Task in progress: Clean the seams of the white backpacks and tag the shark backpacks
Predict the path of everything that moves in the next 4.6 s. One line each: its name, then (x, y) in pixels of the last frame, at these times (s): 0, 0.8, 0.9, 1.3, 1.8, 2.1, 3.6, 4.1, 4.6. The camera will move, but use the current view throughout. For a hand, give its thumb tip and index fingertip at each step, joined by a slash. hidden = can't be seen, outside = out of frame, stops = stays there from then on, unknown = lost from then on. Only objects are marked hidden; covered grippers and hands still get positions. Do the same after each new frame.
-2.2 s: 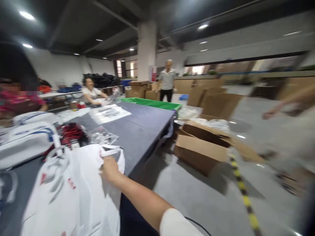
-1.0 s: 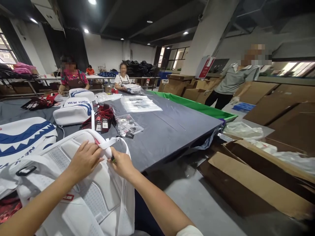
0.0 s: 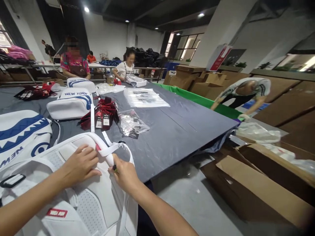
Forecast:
white shark backpack: (79, 193) (82, 198) (83, 204) (85, 187) (79, 183) (78, 183) (90, 184) (75, 186) (99, 231)
green pen-shaped tool: (114, 168) (118, 167) (119, 168) (125, 169) (125, 167) (122, 168) (125, 161) (126, 176) (126, 205)
left hand: (99, 168)/(92, 163) (94, 155)/(86, 154) (96, 159)/(88, 156) (105, 173)/(101, 166) (106, 174)/(103, 170) (105, 173)/(103, 171) (106, 172)/(105, 168) (99, 183)/(94, 177) (112, 200)/(101, 195)
right hand: (112, 169)/(111, 159) (117, 168)/(113, 160) (118, 167)/(115, 159) (124, 158)/(118, 158) (113, 166)/(117, 166) (111, 169)/(115, 167) (113, 165)/(115, 165) unknown

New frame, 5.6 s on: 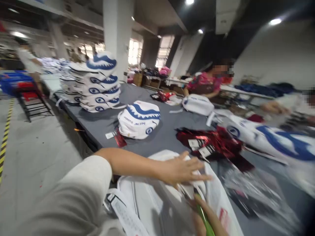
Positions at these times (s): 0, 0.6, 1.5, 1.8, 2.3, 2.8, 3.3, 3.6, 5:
white shark backpack: (165, 200) (174, 213) (171, 199) (172, 199) (171, 198) (171, 197) (170, 197) (171, 199) (184, 220)
green pen-shaped tool: hidden (202, 203) (200, 198) (196, 194) (195, 194) (196, 195) (194, 192) (193, 192) (184, 182)
left hand: (180, 181)/(208, 172) (183, 179)/(202, 165) (189, 177)/(210, 168) (188, 172)/(207, 167) (186, 171)/(204, 166) (187, 171)/(203, 165) (186, 172)/(203, 165) (187, 171)/(203, 165) (166, 167)/(195, 158)

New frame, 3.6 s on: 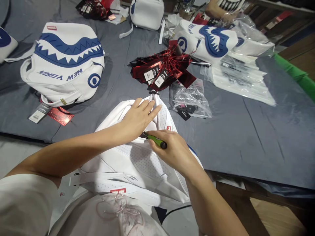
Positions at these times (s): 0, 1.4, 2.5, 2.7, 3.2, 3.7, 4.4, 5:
white shark backpack: (138, 156) (151, 165) (152, 162) (152, 161) (149, 162) stops
green pen-shaped tool: (155, 140) (145, 137) (144, 138) (142, 137) (139, 135) stops
left hand: (147, 120)/(160, 106) (126, 126)/(152, 102) (126, 124)/(145, 96) (125, 123)/(144, 97) (124, 121)/(143, 98) stops
right hand: (152, 139)/(146, 136) (140, 139)/(135, 131) (138, 135)/(134, 129) stops

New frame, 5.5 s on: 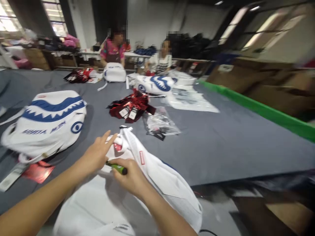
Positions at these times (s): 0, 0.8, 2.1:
white shark backpack: (128, 193) (138, 173) (131, 173)
green pen-shaped tool: (117, 168) (122, 163) (175, 128)
right hand: (118, 169)/(112, 164) (122, 167)/(115, 163) (169, 126)/(167, 130)

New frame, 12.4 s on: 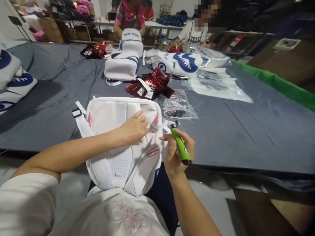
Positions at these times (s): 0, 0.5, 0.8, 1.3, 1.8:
white shark backpack: (125, 144) (123, 141) (123, 139) (121, 137) (122, 136)
green pen-shaped tool: (152, 139) (163, 146) (165, 144) (160, 140) (158, 137)

